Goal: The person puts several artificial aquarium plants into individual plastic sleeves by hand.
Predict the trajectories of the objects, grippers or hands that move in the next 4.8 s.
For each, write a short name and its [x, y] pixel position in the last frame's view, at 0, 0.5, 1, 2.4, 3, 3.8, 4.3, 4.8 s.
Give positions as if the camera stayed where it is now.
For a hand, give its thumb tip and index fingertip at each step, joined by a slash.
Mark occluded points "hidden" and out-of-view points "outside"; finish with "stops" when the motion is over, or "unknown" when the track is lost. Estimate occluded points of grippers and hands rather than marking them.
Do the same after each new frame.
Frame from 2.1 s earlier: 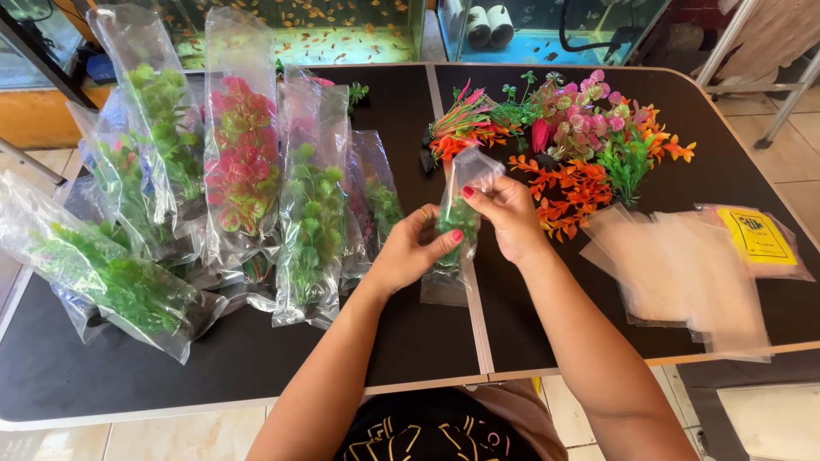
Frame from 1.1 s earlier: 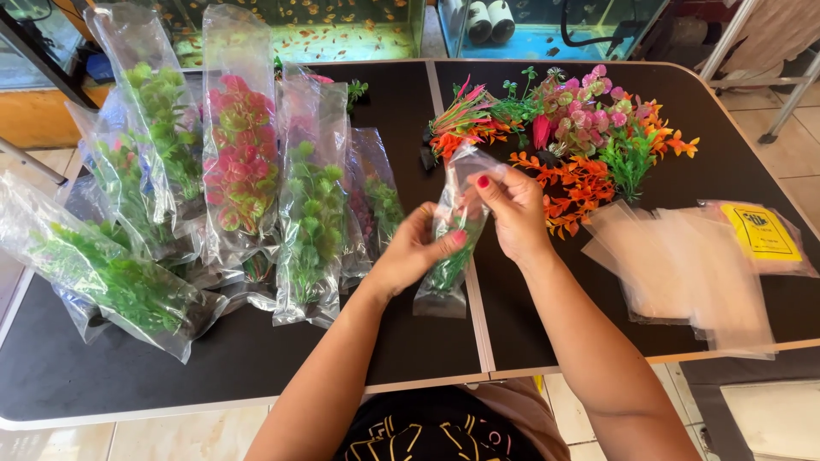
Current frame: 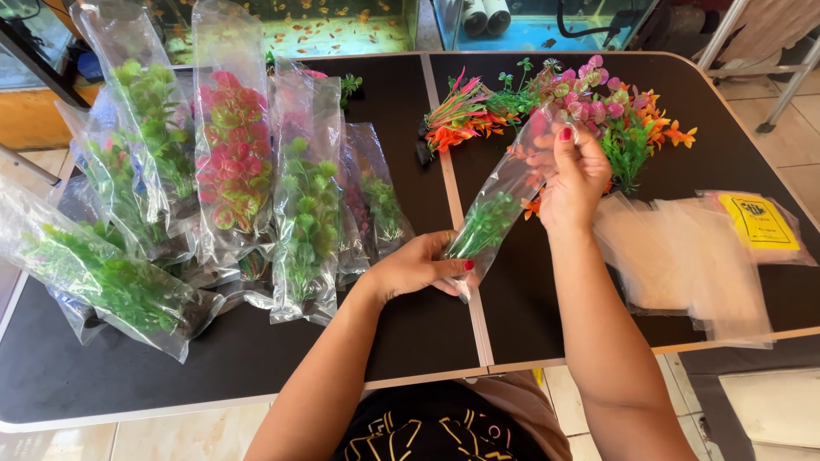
small green plant in clear sleeve: [495, 213] [489, 215] [483, 204] [476, 179] [473, 186] [405, 168] [370, 187] [372, 162]
left hand: [477, 270]/[477, 261] [480, 258]/[478, 249] [467, 256]/[461, 241] [456, 226]/[451, 220] [465, 247]/[458, 233] [384, 187]/[361, 163] [376, 185]/[374, 178] [380, 184]/[387, 177]
right hand: [569, 131]/[556, 131] [557, 133]/[551, 129] [591, 128]/[577, 120] [528, 146]/[510, 140] [543, 134]/[528, 131] [404, 210]/[410, 205] [383, 210]/[385, 172] [376, 234]/[372, 194]

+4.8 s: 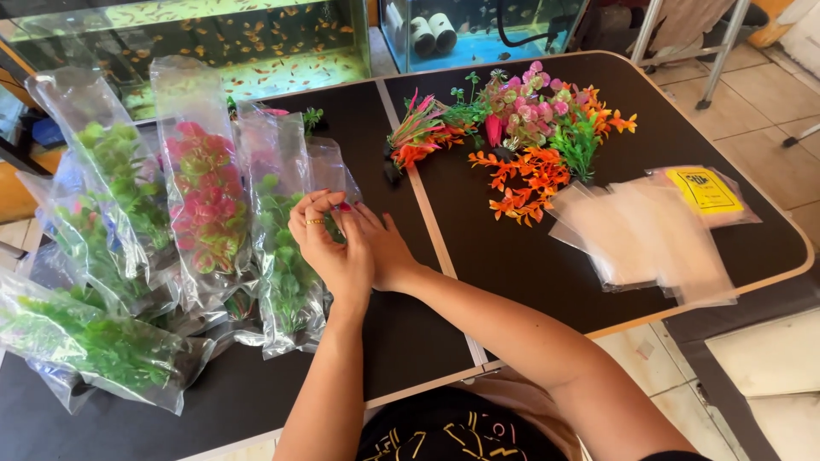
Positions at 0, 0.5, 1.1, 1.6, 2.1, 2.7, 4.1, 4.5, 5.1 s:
small green plant in clear sleeve: [333, 190] [337, 188] [340, 216] stops
clear plastic sleeve: hidden hidden hidden hidden [684, 247] [750, 230] [439, 283] [425, 286] [444, 282]
left hand: [339, 209]/[344, 202] [349, 209]/[350, 201] [407, 227]/[411, 220] [427, 241]/[435, 234] [426, 242]/[434, 235] [428, 244]/[432, 238] [420, 226]/[402, 231] [409, 219]/[401, 225] [432, 239]/[423, 237]
right hand: [348, 258]/[337, 220] [368, 242]/[371, 185] [580, 235]/[582, 213] [606, 251]/[605, 242] [636, 243]/[631, 247] [767, 225]/[757, 233] [408, 223]/[408, 226] [410, 215]/[413, 226] [422, 201]/[429, 229]

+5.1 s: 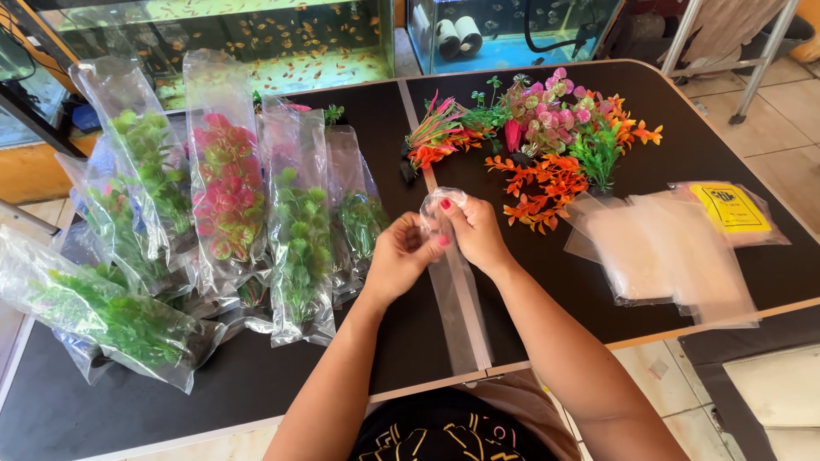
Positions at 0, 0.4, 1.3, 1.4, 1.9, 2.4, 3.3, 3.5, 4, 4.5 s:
clear plastic sleeve: [455, 279] [432, 269] [443, 225] [443, 224] [443, 226] [441, 211] [417, 202] [411, 202] [442, 233] [428, 282]
left hand: [446, 236]/[437, 233] [443, 228]/[437, 238] [453, 245]/[426, 214] [445, 243]/[434, 226] [437, 216]/[438, 241] [440, 237]/[435, 243] [413, 214]/[410, 210] [411, 215]/[411, 213] [444, 237]/[433, 229] [436, 230]/[415, 229]
right hand: [438, 198]/[443, 226] [446, 193]/[438, 216] [430, 210]/[433, 220] [433, 211]/[441, 222] [427, 209]/[439, 216] [444, 193]/[440, 201] [416, 254]/[426, 257] [418, 254]/[430, 257] [444, 202]/[442, 202] [430, 214]/[432, 218]

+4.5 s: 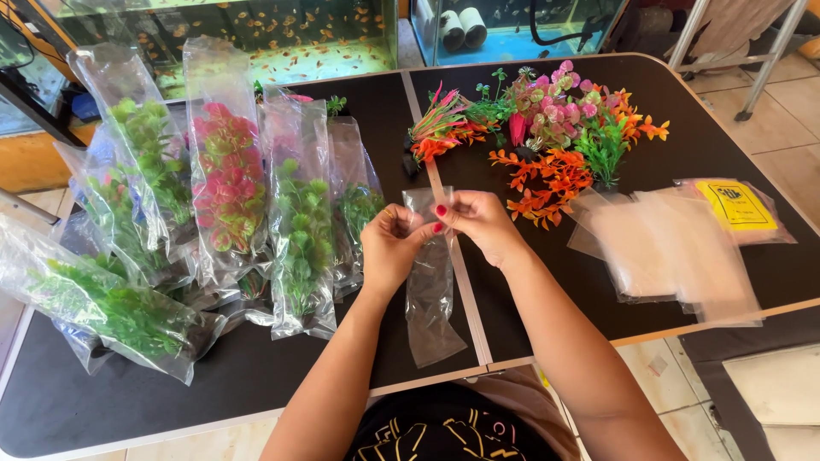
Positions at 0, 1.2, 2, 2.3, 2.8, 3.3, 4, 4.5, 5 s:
clear plastic sleeve: [430, 277] [433, 287] [427, 280] [430, 287] [428, 283] [422, 289] [430, 296] [443, 284] [444, 286]
pink and green spiky plant: [437, 115] [437, 115] [437, 115] [421, 121] [457, 102] [449, 176] [498, 164] [514, 165] [507, 176]
left hand: [439, 225]/[417, 224] [430, 217]/[432, 219] [426, 219]/[427, 227] [431, 224]/[431, 231] [430, 220]/[430, 226] [440, 225]/[437, 225] [446, 238]/[439, 239] [443, 229]/[436, 218] [443, 224]/[436, 227]
right hand: [434, 209]/[435, 212] [431, 209]/[440, 219] [450, 161]/[444, 169] [426, 130]/[418, 107] [463, 103]/[454, 99] [453, 186]/[425, 187] [474, 179]/[480, 185] [487, 174]/[489, 166] [480, 184]/[486, 183]

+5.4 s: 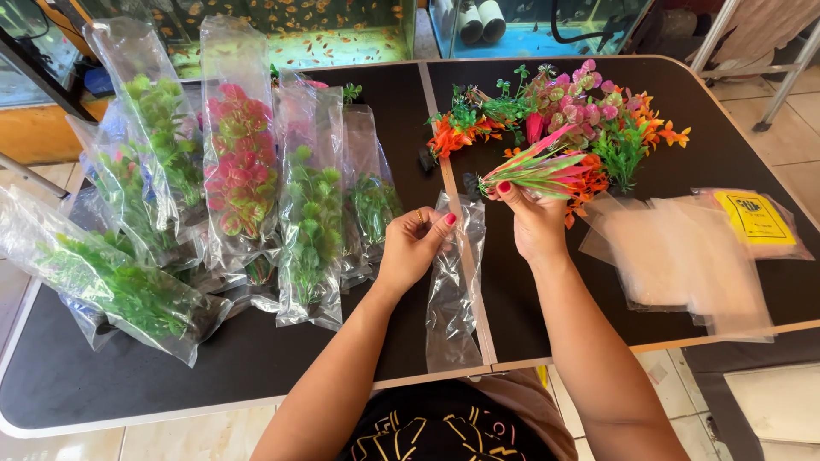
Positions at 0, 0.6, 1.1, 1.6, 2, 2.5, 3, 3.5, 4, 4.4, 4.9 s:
clear plastic sleeve: [454, 283] [453, 282] [435, 289] [429, 295] [430, 300] [431, 297] [466, 297] [453, 308] [466, 312] [485, 304] [477, 302]
pink and green spiky plant: [528, 173] [513, 168] [497, 176] [480, 183] [469, 184] [437, 172] [432, 175] [434, 182] [437, 189] stops
left hand: [457, 216]/[452, 230] [451, 209]/[454, 226] [450, 210]/[454, 212] [460, 219]/[459, 209] [456, 214]/[448, 215] [428, 200]/[424, 209] [432, 202]/[425, 205] [431, 201]/[425, 213] [438, 206]/[434, 215] [450, 209]/[449, 219] [451, 213]/[444, 221]
right hand: [499, 178]/[502, 181] [487, 180]/[483, 187] [475, 190]/[475, 203] [469, 197]/[473, 197] [453, 209]/[456, 206] [444, 218]/[446, 217] [457, 206]/[458, 214] [440, 232]/[445, 220] [451, 222]/[464, 227] [455, 216]/[462, 221] [457, 204]/[463, 195]

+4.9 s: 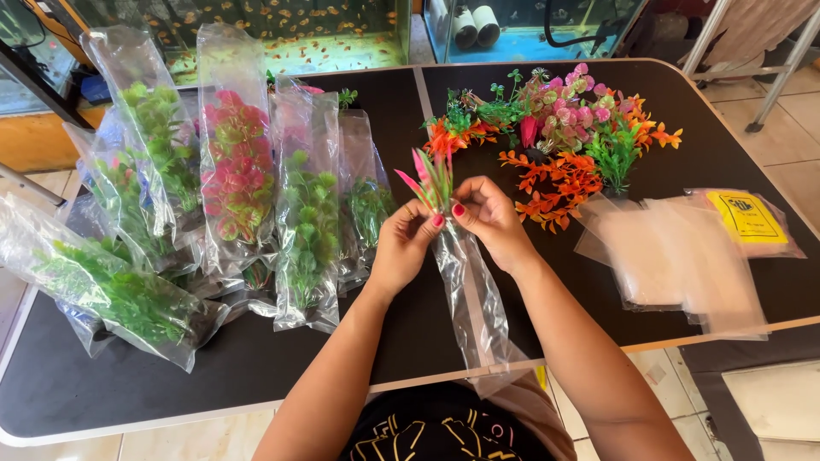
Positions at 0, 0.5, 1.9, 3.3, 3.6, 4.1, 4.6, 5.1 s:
clear plastic sleeve: [473, 303] [468, 308] [443, 305] [459, 309] [451, 306] [442, 301] [451, 299] [432, 306]
pink and green spiky plant: [437, 192] [438, 193] [434, 197] [440, 215] [441, 216] [438, 227] [441, 230] [433, 251]
left hand: [446, 216]/[439, 223] [437, 211]/[424, 215] [420, 200]/[415, 204] [417, 203]/[416, 209] [416, 202]/[415, 209] [416, 205]/[415, 212] [423, 206]/[421, 212] [414, 204]/[413, 210]
right hand: [451, 206]/[458, 197] [431, 218]/[438, 226] [436, 212]/[431, 229] [450, 209]/[459, 220] [455, 203]/[464, 220] [445, 214]/[459, 227] [449, 208]/[458, 223] [441, 214]/[447, 228]

